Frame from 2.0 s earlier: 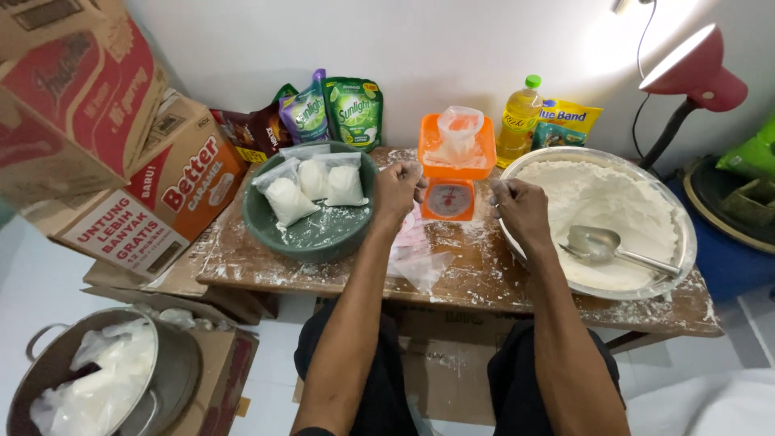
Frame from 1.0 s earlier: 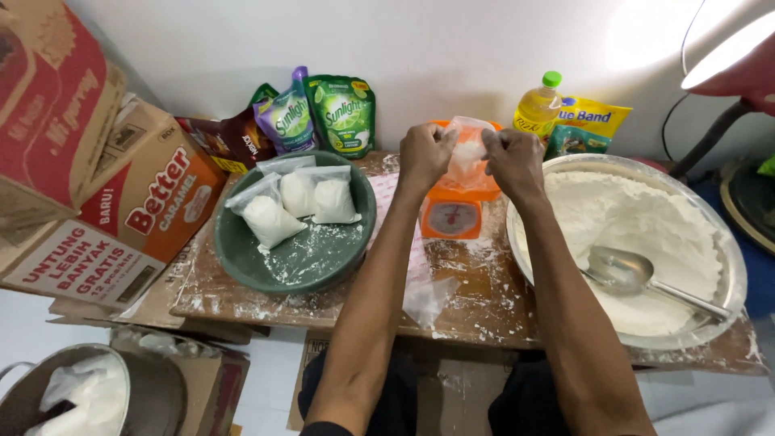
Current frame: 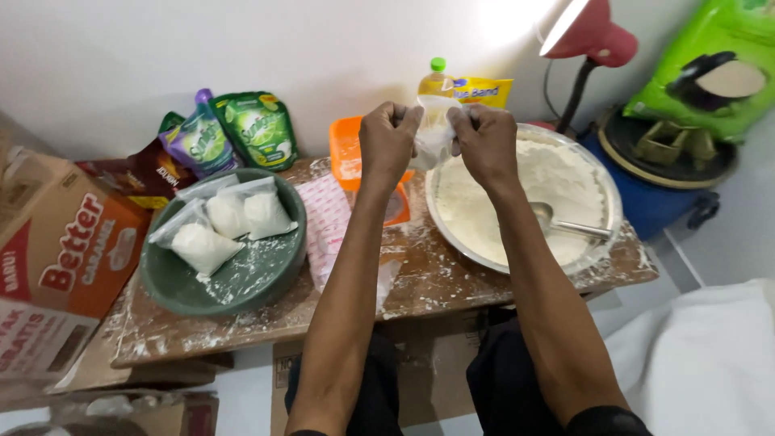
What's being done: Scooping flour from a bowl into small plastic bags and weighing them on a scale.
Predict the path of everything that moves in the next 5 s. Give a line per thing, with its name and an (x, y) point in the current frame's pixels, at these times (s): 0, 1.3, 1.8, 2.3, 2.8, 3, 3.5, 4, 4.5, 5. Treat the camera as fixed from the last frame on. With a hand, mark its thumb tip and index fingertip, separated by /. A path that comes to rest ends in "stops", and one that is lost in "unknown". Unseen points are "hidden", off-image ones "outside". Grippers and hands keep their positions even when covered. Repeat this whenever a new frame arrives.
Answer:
small clear plastic bag of flour: (434, 131) (556, 212) (548, 205) (551, 206) (551, 208) (550, 207) (554, 205) (562, 210) stops
metal scoop: (545, 219) (545, 219) (543, 227) (604, 227) (574, 234) (570, 231) (613, 213) (584, 204) (612, 206) (564, 231)
left hand: (419, 112)/(417, 126) (556, 189)/(552, 193) (545, 187)/(544, 192) (548, 188)/(546, 193) (547, 190)/(546, 196) (544, 187)/(543, 193) (546, 189)/(543, 195) (551, 198)/(548, 200) (548, 194)/(547, 195) (558, 193)/(557, 194)
right hand: (455, 113)/(453, 143) (595, 200)/(592, 213) (593, 224)/(591, 235) (671, 204)/(662, 217) (626, 221)/(620, 225) (627, 231)/(626, 229) (678, 238)/(679, 223) (648, 195)/(649, 209) (684, 197)/(673, 220) (622, 225)/(613, 236)

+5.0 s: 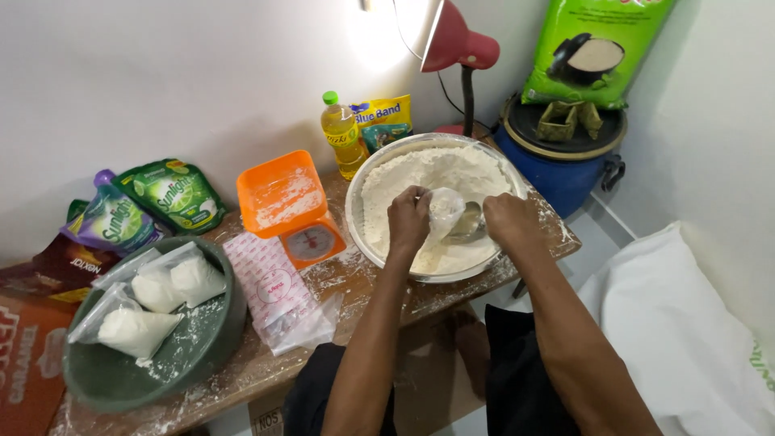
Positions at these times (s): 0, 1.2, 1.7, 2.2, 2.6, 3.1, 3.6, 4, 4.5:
small clear plastic bag of flour: (443, 212) (442, 215) (430, 212) (368, 206) (269, 185) (231, 205) stops
left hand: (430, 196)/(432, 196) (426, 196)/(429, 195) (408, 199)/(383, 179) (342, 186)/(329, 177) (234, 174)/(219, 169) (203, 198)/(191, 194) (171, 206)/(169, 212) (171, 266)/(176, 269) (195, 282)/(201, 283)
right hand: (496, 210)/(494, 221) (453, 203)/(462, 214) (446, 192)/(452, 205) (382, 182)/(389, 195) (289, 160)/(299, 172) (244, 184)/(259, 191) (244, 186)/(270, 205) (277, 221)/(290, 235) (299, 235)/(308, 246)

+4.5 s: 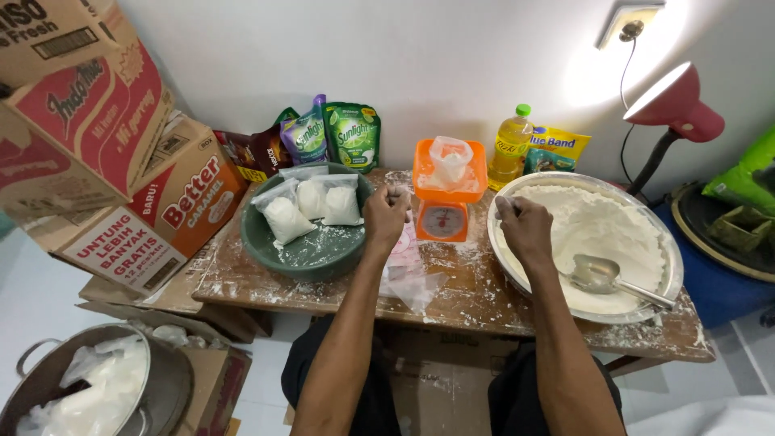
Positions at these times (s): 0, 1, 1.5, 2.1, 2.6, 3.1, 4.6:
small clear plastic bag of flour: (449, 161) (449, 161) (445, 155) (446, 148) (486, 152) (556, 213) (602, 256)
left hand: (407, 198)/(408, 201) (416, 162)/(415, 164) (431, 139)/(425, 146) (432, 134)/(435, 145) (472, 136)/(473, 146) (544, 196)/(536, 196) (600, 234)/(598, 236)
right hand: (498, 201)/(497, 214) (489, 174)/(492, 186) (465, 139)/(475, 157) (461, 135)/(468, 156) (511, 138)/(513, 163) (587, 196)/(589, 217) (660, 283)/(648, 294)

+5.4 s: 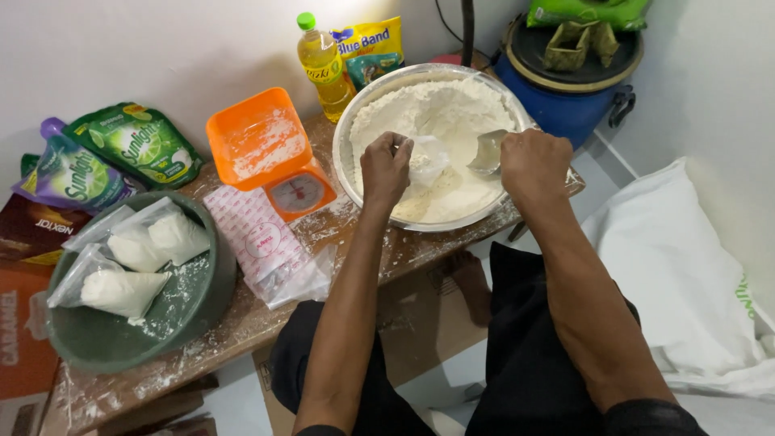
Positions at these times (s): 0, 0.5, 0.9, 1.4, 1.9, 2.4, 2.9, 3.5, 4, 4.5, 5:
small clear plastic bag of flour: (425, 162) (423, 162) (423, 162) (430, 160) (444, 163) (447, 163) (443, 157) (440, 161) (444, 163) (435, 159) (408, 137)
metal scoop: (489, 153) (469, 153) (459, 147) (496, 134) (480, 158) (466, 152) (507, 117) (471, 165) (459, 170) stops
left hand: (408, 144)/(411, 147) (406, 145)/(408, 149) (404, 145)/(407, 149) (410, 144)/(413, 147) (429, 147)/(428, 151) (429, 150)/(429, 151) (417, 143)/(420, 147) (424, 142)/(430, 145) (428, 140)/(432, 142) (414, 152)/(408, 145) (375, 118)/(372, 119)
right hand: (518, 143)/(520, 159) (497, 148)/(496, 161) (487, 148)/(488, 162) (525, 151)/(533, 151) (515, 165)/(518, 170) (477, 113)/(484, 137) (546, 121)/(542, 128) (505, 153)/(504, 161) (467, 143)/(474, 160) (457, 142)/(459, 158) (426, 119)/(432, 144)

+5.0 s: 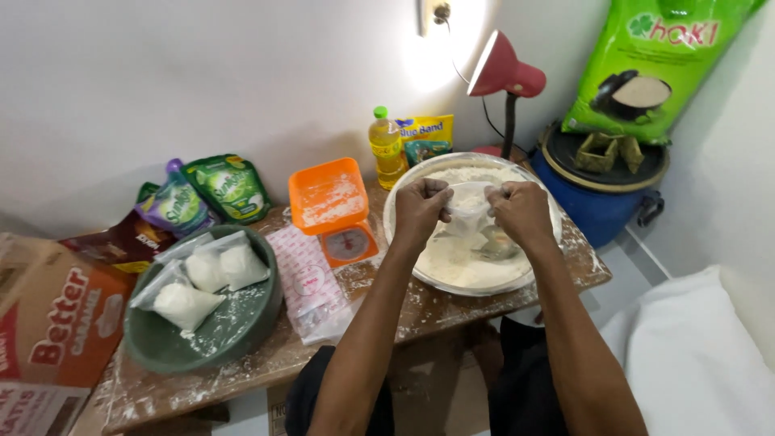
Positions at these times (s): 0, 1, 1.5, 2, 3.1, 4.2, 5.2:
small clear plastic bag of flour: (467, 208) (317, 193) (319, 192) (319, 192) (319, 192) (319, 192) (320, 178)
left hand: (449, 189)/(445, 189) (275, 178)/(275, 179) (260, 186)/(262, 189) (258, 249)/(265, 252) (280, 281)/(287, 285) (275, 193)/(272, 192) (283, 172)/(289, 173)
right hand: (489, 195)/(491, 215) (318, 171)/(327, 183) (322, 175)/(342, 190) (360, 226)/(370, 244) (379, 243)/(380, 261) (324, 166)/(340, 185) (319, 163)/(330, 181)

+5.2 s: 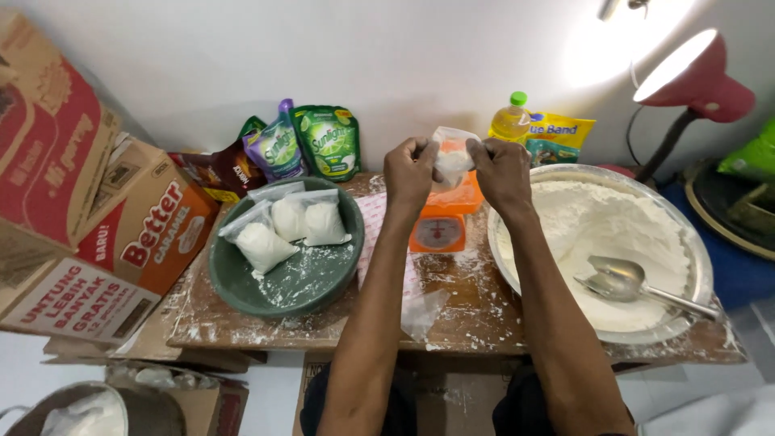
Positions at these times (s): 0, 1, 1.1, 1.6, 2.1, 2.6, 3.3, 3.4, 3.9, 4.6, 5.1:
small clear plastic bag of flour: (452, 157) (588, 230) (603, 240) (646, 278) (630, 266) (625, 266) (631, 270) (634, 272) (645, 284) (643, 285) (636, 277)
metal scoop: (625, 281) (625, 281) (625, 281) (625, 281) (647, 288) (632, 283) (728, 281) (742, 284) (691, 292) (690, 294) (696, 285)
left hand: (434, 146)/(438, 149) (610, 210)/(601, 204) (628, 222)/(620, 219) (684, 267)/(674, 273) (655, 251)/(655, 257) (649, 250)/(649, 256) (641, 252)/(640, 260) (642, 252)/(638, 259) (662, 266)/(656, 269) (660, 266)/(659, 268) (654, 261)/(655, 262)
right hand: (472, 145)/(476, 168) (647, 216)/(646, 245) (664, 229)/(661, 258) (705, 266)/(697, 286) (705, 297)/(711, 298) (684, 291)/(678, 301) outside outside (770, 310)/(768, 320) (774, 295)/(767, 325) outside

